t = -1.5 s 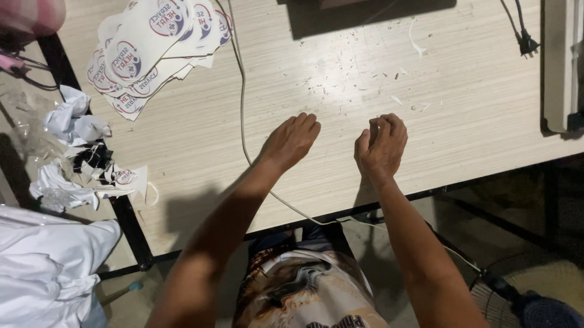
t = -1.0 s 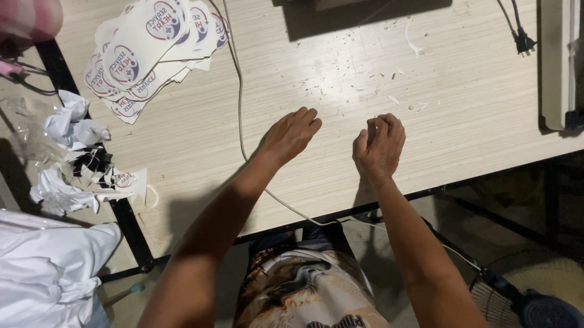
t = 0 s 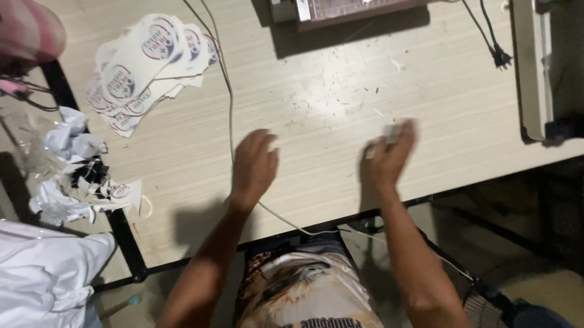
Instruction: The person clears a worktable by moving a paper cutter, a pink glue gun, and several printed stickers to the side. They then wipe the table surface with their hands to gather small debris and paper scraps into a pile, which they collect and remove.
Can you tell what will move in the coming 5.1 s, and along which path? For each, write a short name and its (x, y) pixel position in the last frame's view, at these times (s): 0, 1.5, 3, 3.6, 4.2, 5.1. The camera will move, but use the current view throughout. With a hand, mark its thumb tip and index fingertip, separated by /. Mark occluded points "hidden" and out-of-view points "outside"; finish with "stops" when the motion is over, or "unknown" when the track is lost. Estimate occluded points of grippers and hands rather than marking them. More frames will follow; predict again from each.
small paper scraps and debris: (345, 98) (356, 106) (328, 107) (341, 115) (321, 138) (319, 143)
long grey cable: (232, 150) (228, 134) (233, 136) (237, 133) (240, 133) (246, 129)
left hand: (276, 148)/(273, 135) (265, 144)/(250, 125) stops
right hand: (378, 137)/(400, 120) (372, 78)/(392, 41) (345, 116)/(344, 78) (339, 81)/(350, 43) (321, 123)/(312, 88) (305, 121)/(289, 95)

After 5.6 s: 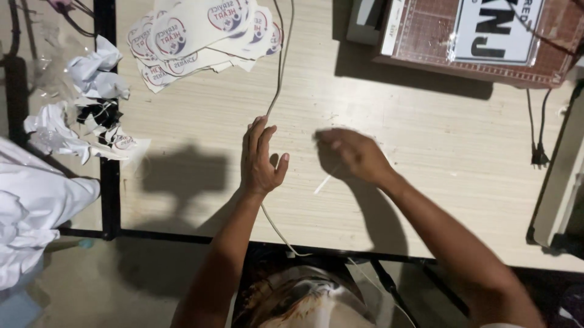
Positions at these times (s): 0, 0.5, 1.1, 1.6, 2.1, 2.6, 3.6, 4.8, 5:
small paper scraps and debris: (336, 150) (343, 145) (365, 153) (339, 150) (340, 155) (340, 155) (329, 151) (349, 153) (352, 152)
long grey cable: (265, 124) (264, 125) (266, 128) (267, 129) (270, 128) (271, 126) (271, 128) (241, 132) (242, 131)
left hand: (285, 154)/(272, 129) (285, 154)/(272, 130) (264, 148)/(271, 129) (269, 148)/(273, 130) (270, 147)/(273, 129) (272, 146)/(273, 129) (265, 145)/(269, 128) (242, 148)/(247, 133) (245, 149)/(247, 133)
right hand: (327, 151)/(318, 143) (350, 150)/(345, 142) (321, 150)/(329, 117) (353, 170)/(361, 137) (366, 171)/(399, 150) (403, 167)/(435, 153) (326, 171)/(341, 136) (290, 144)/(305, 111) (301, 154)/(301, 135)

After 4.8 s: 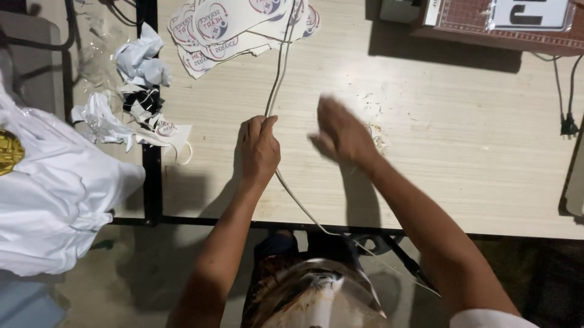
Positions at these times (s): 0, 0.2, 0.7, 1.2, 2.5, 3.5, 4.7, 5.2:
long grey cable: (268, 116) (270, 115) (262, 115) (266, 114) (283, 120) (279, 113) stops
left hand: (270, 133)/(275, 117) (272, 133)/(275, 117) (260, 135)/(265, 113) (268, 136)/(269, 113) (290, 147)/(286, 122) (356, 164)/(357, 136) (335, 138)/(310, 112) (346, 133)/(323, 108)
right hand: (317, 127)/(330, 95) (326, 138)/(325, 120) (289, 148)/(303, 116) (283, 115)/(305, 86) (327, 197)/(337, 162) (378, 173)/(392, 146) (476, 143)/(505, 135) (412, 128)/(443, 103)

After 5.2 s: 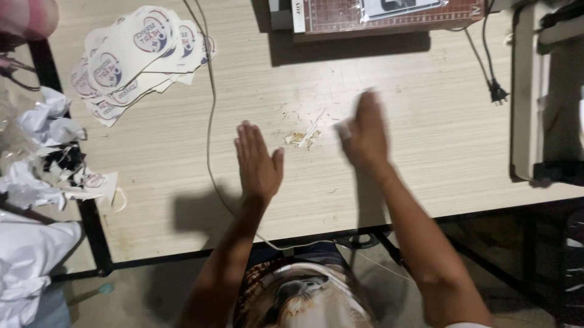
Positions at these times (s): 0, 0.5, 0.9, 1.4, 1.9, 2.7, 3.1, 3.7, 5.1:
small paper scraps and debris: (304, 137) (304, 137) (304, 137) (304, 137) (304, 137) (304, 137) (304, 137) (304, 137) (271, 140)
black power cord with plug: (497, 92) (497, 92) (497, 92) (512, 94) (507, 95) stops
left hand: (278, 145)/(251, 125) (268, 151)/(246, 129) (270, 153)/(248, 129) (273, 150)/(251, 129) (275, 149)/(253, 127) (272, 150)/(251, 127) stops
right hand: (333, 127)/(360, 96) (375, 108)/(404, 83) (437, 65)/(458, 49) (474, 39)/(507, 34) (440, 74)/(462, 50) (364, 128)/(382, 93) (348, 143)/(375, 108) (347, 162)/(377, 140) (295, 135)/(308, 102)

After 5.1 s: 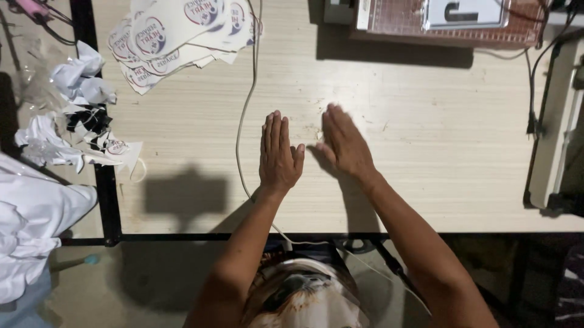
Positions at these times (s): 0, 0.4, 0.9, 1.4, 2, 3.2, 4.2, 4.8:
small paper scraps and debris: (321, 137) (322, 141) (322, 141) (322, 141) (336, 130) hidden (336, 135) (336, 135)
left hand: (301, 143)/(283, 118) (299, 142)/(281, 118) (296, 140)/(279, 117) (294, 140)/(278, 117) (292, 139)/(277, 116) (288, 137)/(275, 116) (287, 121)/(289, 120) (293, 120)/(291, 121)
right hand: (328, 133)/(346, 102) (294, 119)/(300, 89) (309, 90)/(305, 77) (309, 86)/(305, 77) (298, 116)/(293, 104) (314, 130)/(316, 124) (372, 144)/(378, 134) (371, 145)/(377, 135)

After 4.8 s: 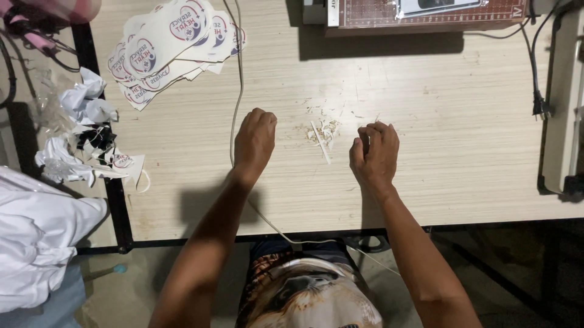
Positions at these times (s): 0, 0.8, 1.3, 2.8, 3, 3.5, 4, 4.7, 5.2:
small paper scraps and debris: (322, 133) (322, 133) (322, 133) (322, 133) (322, 133) (322, 133) (322, 133) (322, 133) (307, 128)
left hand: (276, 121)/(274, 122) (273, 130)/(278, 124) (279, 127)/(279, 119) (276, 129)/(282, 123) (285, 128)/(281, 123) (278, 123)/(282, 119) (286, 133)/(284, 132) (314, 141)/(306, 141) (291, 151)/(291, 146)
right hand: (358, 140)/(364, 130) (358, 140)/(363, 131) (358, 141)/(362, 131) (359, 142)/(363, 132) (359, 141)/(364, 131) (358, 141)/(363, 132) (359, 142)/(362, 133) (358, 142)/(363, 132) (313, 142)/(324, 117)

